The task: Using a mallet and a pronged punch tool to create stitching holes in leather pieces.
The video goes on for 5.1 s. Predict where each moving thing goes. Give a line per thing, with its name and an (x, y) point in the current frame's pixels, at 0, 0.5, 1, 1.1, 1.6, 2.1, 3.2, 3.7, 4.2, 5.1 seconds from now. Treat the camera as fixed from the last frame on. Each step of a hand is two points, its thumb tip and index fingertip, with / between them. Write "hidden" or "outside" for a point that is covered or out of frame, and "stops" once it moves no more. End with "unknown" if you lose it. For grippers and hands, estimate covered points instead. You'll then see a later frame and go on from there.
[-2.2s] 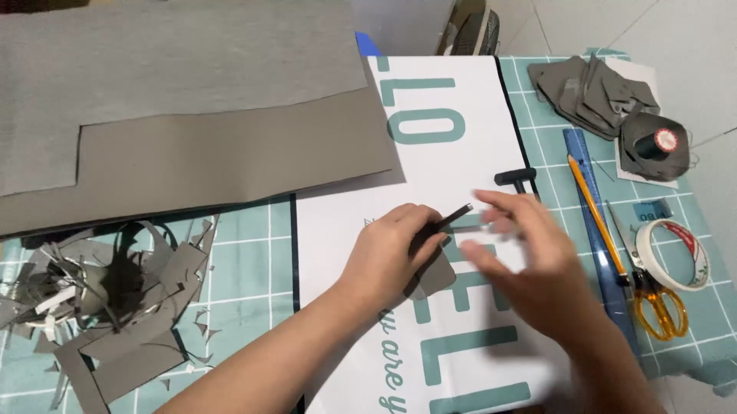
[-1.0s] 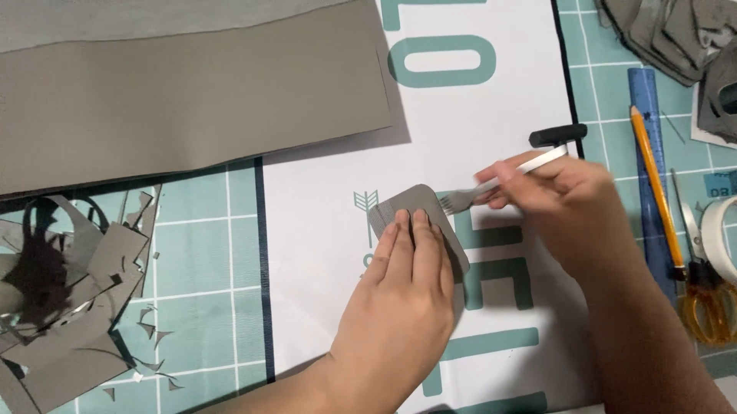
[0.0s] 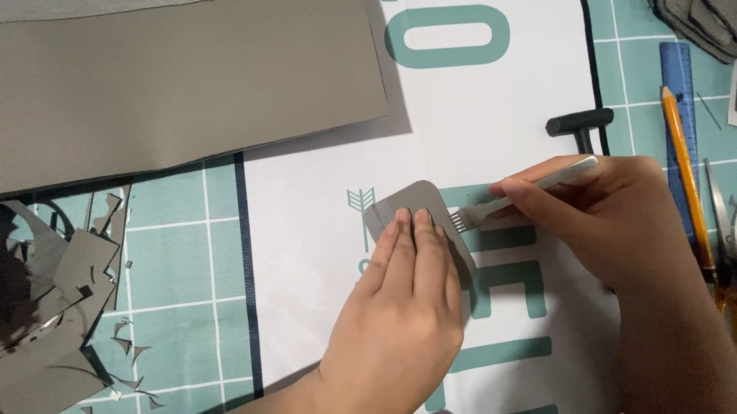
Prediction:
metal pronged punch: (525, 192) (524, 191) (526, 198) (525, 208) (515, 198) (493, 211) (484, 217) stops
small black mallet: (588, 156) (588, 156) (588, 156) (588, 156) (588, 156) (588, 156) (652, 288) (658, 282) (691, 270) outside
small rounded gray leather piece: (419, 225) (419, 226) (422, 224) (422, 225) (438, 225) (461, 269) (462, 275) stops
left hand: (429, 271)/(439, 231) (433, 270)/(439, 231) (434, 268)/(440, 230) (432, 267)/(441, 228) (435, 263)/(446, 212) (474, 243)/(461, 223) (489, 234)/(461, 241) (485, 232)/(463, 237) (489, 233)/(460, 244) (483, 230)/(451, 247)
right hand: (509, 189)/(501, 190) (506, 187)/(496, 190) (504, 196)/(504, 189) (499, 201)/(496, 199) (497, 188)/(504, 198) (481, 219)/(489, 206) outside outside outside outside

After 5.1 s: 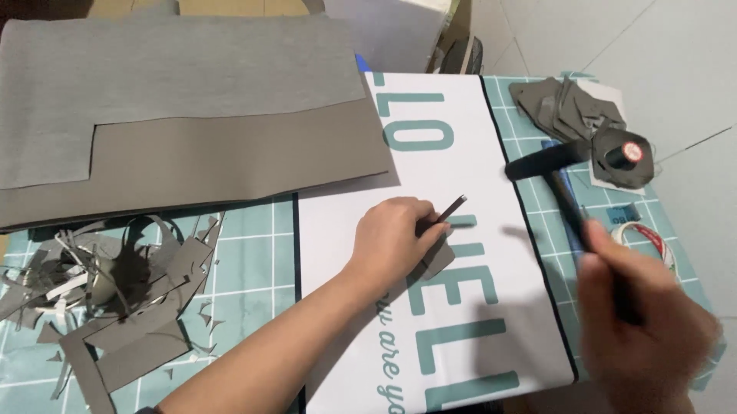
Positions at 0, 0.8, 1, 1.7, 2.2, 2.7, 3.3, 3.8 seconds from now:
small black mallet: (580, 223) (527, 240) (525, 240) (537, 239) (549, 239) (621, 239) (582, 231) (539, 235)
left hand: (443, 225)/(426, 238) (443, 227)/(429, 230) (459, 226)/(433, 229) (457, 218)/(455, 204) (455, 217)/(455, 204) (456, 216)/(451, 209) (454, 217)/(450, 211) (452, 217)/(447, 213)
right hand: (590, 259)/(608, 231) (541, 266)/(538, 237) (537, 265)/(538, 236) (553, 271)/(552, 237) (565, 272)/(567, 246) (623, 282)/(637, 255) (594, 266)/(605, 241) (558, 266)/(559, 236)

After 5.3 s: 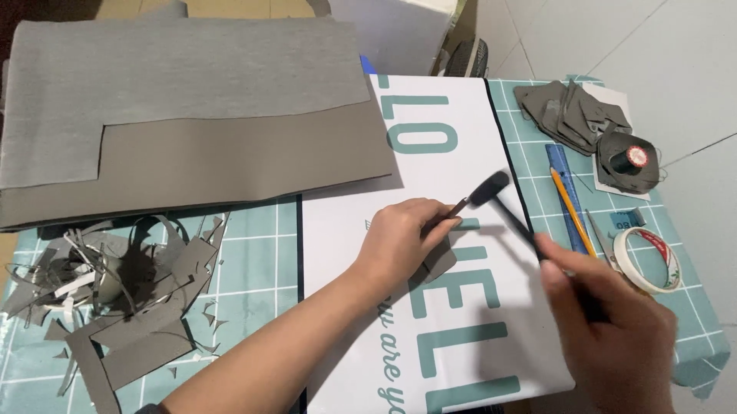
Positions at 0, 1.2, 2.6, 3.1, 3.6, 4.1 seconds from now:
small black mallet: (534, 243) (528, 242) (521, 246) (521, 252) (527, 247) (527, 247)
right hand: (555, 269)/(546, 244) (545, 266)/(541, 244) (532, 279)/(530, 244) (533, 287)/(531, 262) (545, 274)/(541, 249) (547, 273)/(541, 250)

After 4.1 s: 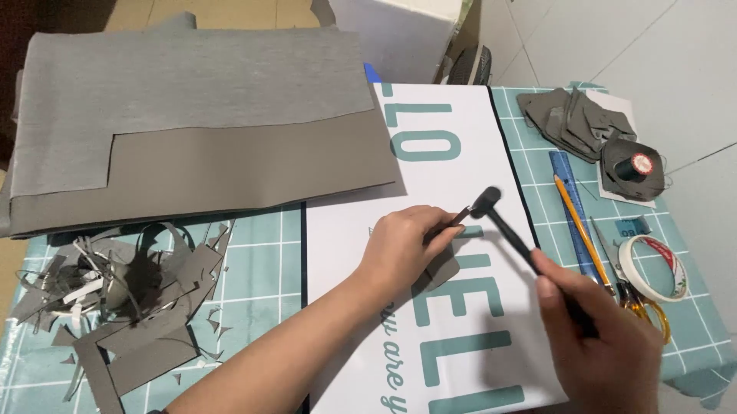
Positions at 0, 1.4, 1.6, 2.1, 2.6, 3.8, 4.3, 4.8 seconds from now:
metal pronged punch: (448, 225) (448, 226) (445, 227) (448, 227) (446, 227) (449, 224) (458, 216) (467, 213)
small black mallet: (530, 256) (546, 253) (523, 255) (535, 256) (524, 259) (516, 245) (502, 225) (502, 225)
small rounded gray leather piece: (438, 265) (437, 264) (437, 264) (437, 264) (437, 264) (436, 261) (438, 251) (425, 236)
left hand: (458, 229)/(451, 228) (458, 228)/(451, 228) (459, 228)/(453, 227) (458, 228)/(453, 229) (458, 230)/(453, 228) (453, 232)/(449, 230) (426, 252)/(429, 230) (440, 272)/(439, 241)
right hand: (550, 282)/(544, 259) (571, 282)/(565, 256) (536, 288)/(532, 256) (554, 284)/(551, 259) (541, 286)/(539, 262) (517, 259)/(524, 250) (456, 211)/(459, 215) (455, 215)/(459, 217)

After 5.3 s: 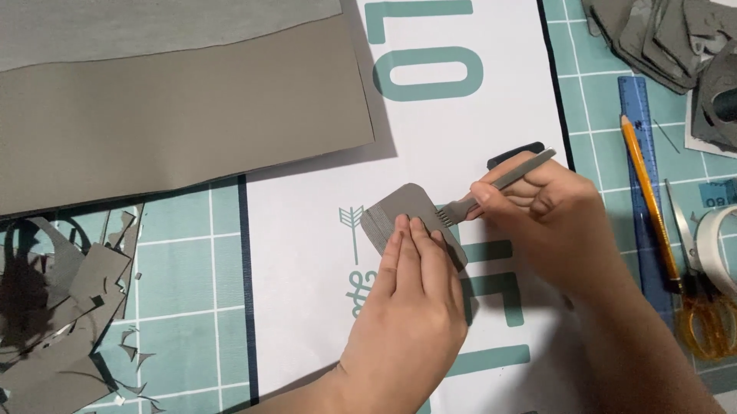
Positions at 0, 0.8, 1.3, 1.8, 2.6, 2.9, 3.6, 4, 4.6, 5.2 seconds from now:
metal pronged punch: (495, 186) (507, 196) (504, 199) (505, 198) (506, 196) (504, 196) (504, 196) (496, 217) (468, 248) (472, 248)
small black mallet: (536, 198) (536, 198) (536, 198) (536, 198) (536, 198) (536, 198) (536, 198) (536, 198) (536, 198) (629, 264)
left hand: (437, 278)/(436, 236) (438, 265)/(434, 232) (435, 261)/(433, 230) (435, 261)/(433, 231) (438, 260)/(433, 229) (434, 257)/(433, 229) (439, 256)/(432, 227) (434, 254)/(439, 239) (481, 260)/(465, 255) (478, 258)/(461, 258)
right hand: (479, 194)/(480, 191) (485, 204)/(482, 204) (481, 208)/(483, 207) (481, 207)/(479, 203) (485, 201)/(486, 205) (482, 201)/(482, 202) (479, 209)/(479, 201) (472, 225)/(468, 230) (542, 269)/(583, 215) (700, 403)/(708, 315)

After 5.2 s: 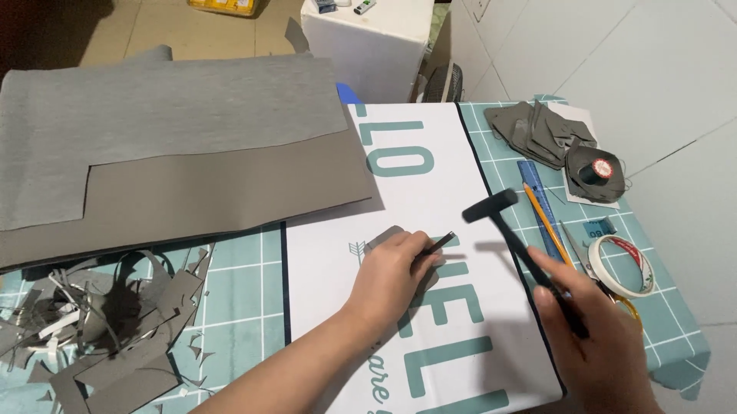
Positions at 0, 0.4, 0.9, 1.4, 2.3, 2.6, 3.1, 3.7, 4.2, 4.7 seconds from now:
small black mallet: (531, 262) (531, 269) (540, 265) (580, 269) (516, 277) (516, 265) (532, 254) (527, 258) (579, 261) (521, 255)
left hand: (436, 254)/(426, 258) (436, 255)/(425, 260) (435, 254)/(423, 263) (438, 254)/(425, 262) (436, 253)/(427, 260) (433, 250)/(428, 257) (428, 247)/(428, 243) stops
right hand: (544, 296)/(540, 254) (542, 304)/(534, 270) (547, 294)/(545, 261) (574, 297)/(576, 270) (523, 301)/(515, 272) (525, 291)/(518, 262) (542, 288)/(537, 259) (533, 288)/(536, 258) (579, 292)/(583, 255) (531, 291)/(516, 292)

